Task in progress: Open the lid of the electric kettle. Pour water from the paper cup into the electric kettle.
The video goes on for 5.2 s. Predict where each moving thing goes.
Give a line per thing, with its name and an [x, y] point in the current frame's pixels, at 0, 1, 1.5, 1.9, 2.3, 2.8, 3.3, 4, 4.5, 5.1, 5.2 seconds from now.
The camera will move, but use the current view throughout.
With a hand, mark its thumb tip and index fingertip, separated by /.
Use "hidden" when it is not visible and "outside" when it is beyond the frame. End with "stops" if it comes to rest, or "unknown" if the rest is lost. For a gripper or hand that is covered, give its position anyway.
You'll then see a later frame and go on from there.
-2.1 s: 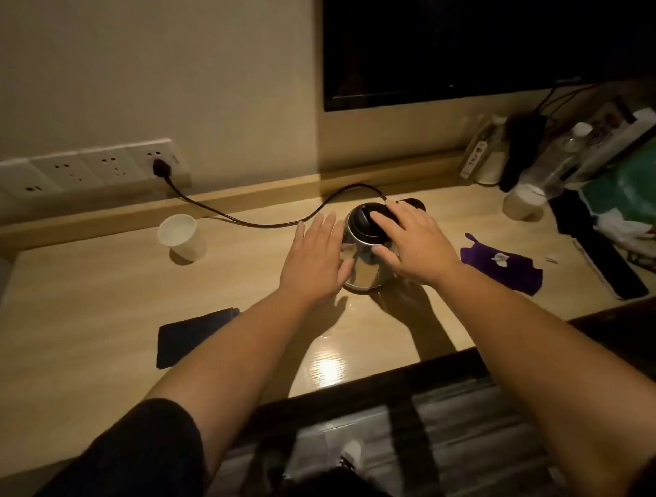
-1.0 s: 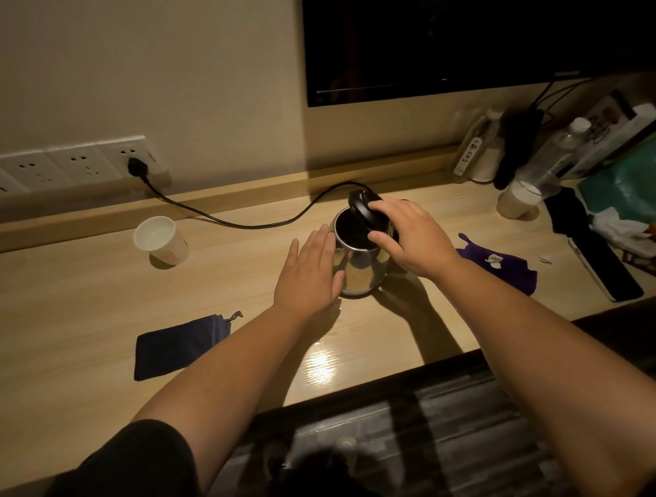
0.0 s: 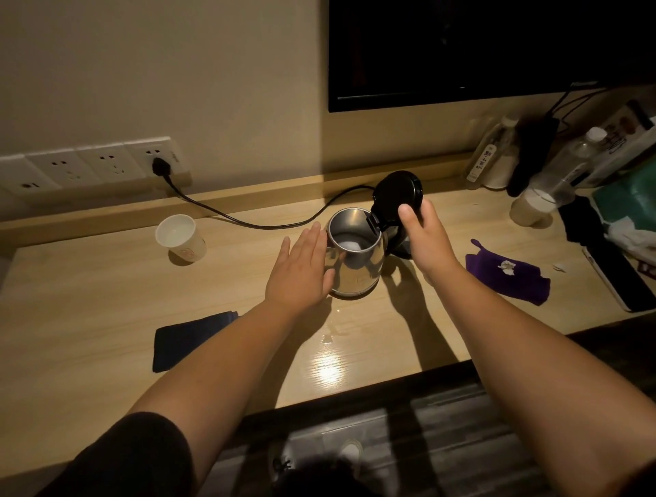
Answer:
white paper cup: [180, 238] [180, 238] [180, 238] [180, 238] [184, 236] [179, 231] [186, 249] [276, 275] [298, 270] [310, 229] [309, 225]
left hand: [331, 266]/[323, 226] [229, 287]/[208, 253] [176, 286]/[150, 257] [173, 258]/[142, 230] [191, 253]/[160, 226] [194, 246]/[163, 222] [201, 267]/[169, 237] [288, 302]/[262, 257] [311, 297]/[280, 253] [320, 254]/[294, 210] [319, 251]/[295, 205]
right hand: [402, 205]/[401, 199] [278, 294]/[288, 274] [203, 275]/[212, 245] [191, 253]/[197, 226] [194, 248]/[196, 226] [190, 242]/[195, 223] [209, 266]/[218, 240] [355, 328]/[366, 302] [381, 320]/[392, 294] stops

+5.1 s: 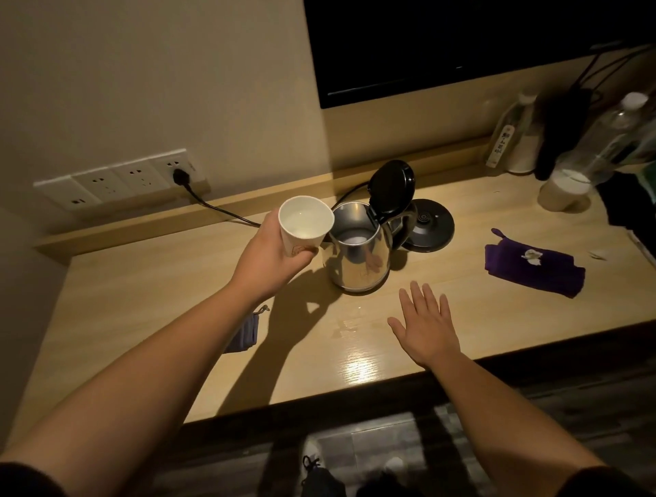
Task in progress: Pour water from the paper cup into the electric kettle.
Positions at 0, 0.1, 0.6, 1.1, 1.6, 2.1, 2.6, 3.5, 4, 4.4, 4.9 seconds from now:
white paper cup: [304, 223] [303, 220] [304, 213] [306, 207] [310, 205] [311, 204] [313, 202] [317, 201] [321, 201] stops
left hand: [315, 247]/[289, 206] [313, 244]/[290, 201] [306, 236]/[294, 192] [304, 233]/[296, 188] [306, 231]/[303, 186] [305, 228]/[306, 184] [307, 225]/[308, 182] [309, 224]/[314, 180] [312, 221]/[318, 179] stops

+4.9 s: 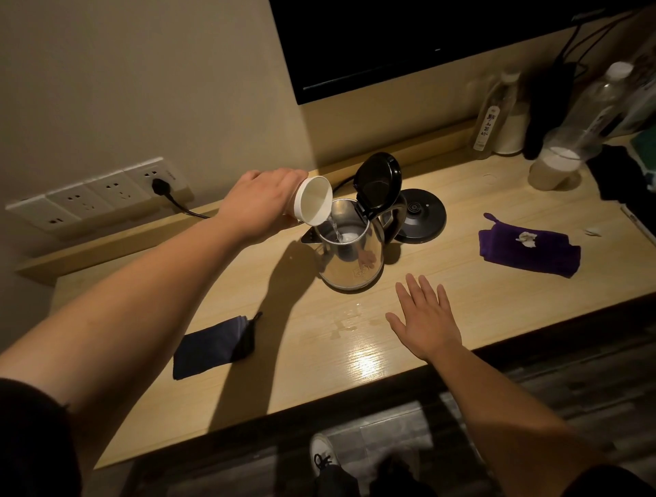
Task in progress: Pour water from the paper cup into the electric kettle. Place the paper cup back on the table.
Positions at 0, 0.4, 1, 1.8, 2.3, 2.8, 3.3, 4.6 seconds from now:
white paper cup: [310, 201] [310, 199] [314, 200] [319, 193] [256, 256] [177, 288] [165, 258] [183, 242]
left hand: [299, 221]/[305, 175] [297, 217]/[305, 173] [293, 216]/[312, 173] [306, 213]/[314, 167] [272, 275]/[240, 239] [193, 311]/[167, 272] [163, 274]/[158, 247] [166, 275]/[157, 258]
right hand: [391, 310]/[400, 280] [391, 310]/[400, 280] [391, 310]/[399, 280] [391, 310]/[400, 280] [334, 284]/[331, 275] [184, 290]/[184, 262] [166, 272]/[175, 241] [210, 263]/[220, 246]

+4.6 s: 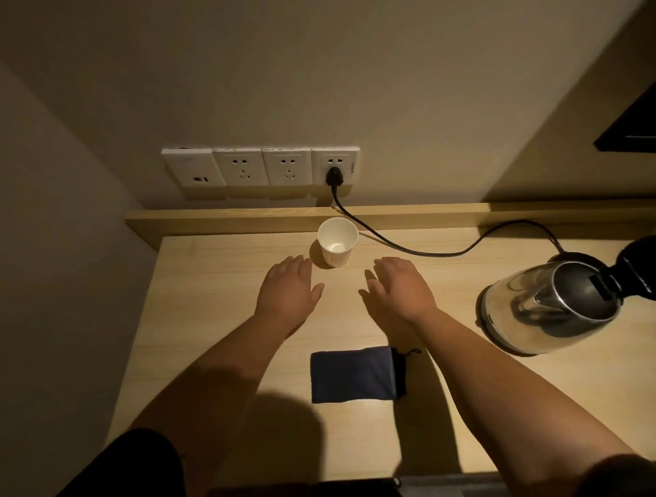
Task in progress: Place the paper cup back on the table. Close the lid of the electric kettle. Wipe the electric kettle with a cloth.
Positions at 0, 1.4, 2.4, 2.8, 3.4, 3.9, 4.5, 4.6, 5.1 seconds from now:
left hand: [322, 279]/[307, 254] [594, 359]/[562, 311] [565, 325]/[549, 283] [559, 328]/[546, 283] [555, 327]/[544, 283] [554, 329]/[545, 284] [502, 360]/[479, 311] [482, 373]/[455, 326] [373, 421]/[347, 378]
right hand: [371, 278]/[375, 259] outside [642, 284]/[623, 256] [585, 311]/[572, 286] [581, 309]/[566, 287] [583, 311]/[567, 287] [585, 318]/[572, 280] [586, 322]/[576, 280] [452, 413]/[432, 375]

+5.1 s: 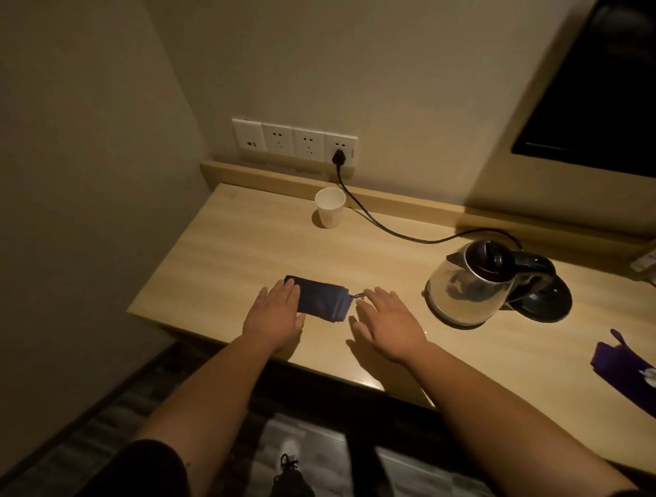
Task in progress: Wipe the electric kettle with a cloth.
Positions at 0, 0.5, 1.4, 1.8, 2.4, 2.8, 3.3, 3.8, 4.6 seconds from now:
steel electric kettle with black lid: [478, 283] [478, 283] [478, 283] [478, 283] [472, 283] [463, 285] [448, 295] [466, 293] [469, 288]
dark blue cloth pouch: [318, 298] [320, 297] [320, 320] [335, 284] [395, 248] [411, 247] [410, 257] [424, 258] [469, 261]
left hand: [302, 309]/[296, 280] [310, 299]/[314, 273] [314, 325]/[313, 312] [324, 288]/[325, 276] [387, 254]/[381, 243] [407, 253]/[396, 245] [409, 260]/[405, 250] [419, 258]/[421, 252] [462, 267]/[459, 247]
right hand: [357, 317]/[356, 298] [328, 305]/[335, 291] [326, 327]/[330, 314] [372, 298]/[379, 283] [529, 249]/[551, 267] [499, 235]/[519, 243] [446, 239]/[455, 222] [479, 245]/[473, 222] [469, 233]/[464, 217]

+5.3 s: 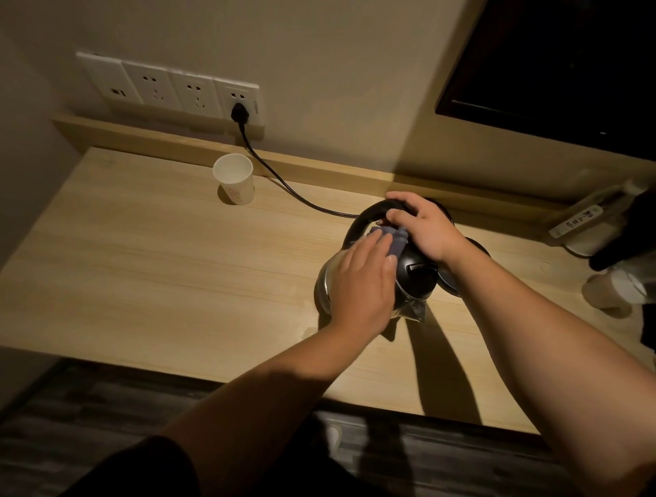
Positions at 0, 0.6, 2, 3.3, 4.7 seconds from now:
steel electric kettle with black lid: [390, 273] [381, 271] [376, 260] [373, 270] [351, 264]
dark blue cloth pouch: [393, 243] [352, 242] [333, 257] [346, 240] [329, 313]
left hand: [384, 253]/[383, 232] [343, 251]/[345, 234] [328, 266]/[322, 242] [340, 228]/[352, 232] [302, 281]/[311, 285]
right hand: [389, 211]/[383, 194] [388, 209]/[386, 193] [386, 201]/[387, 193] [401, 208]/[405, 200] [397, 228]/[419, 236]

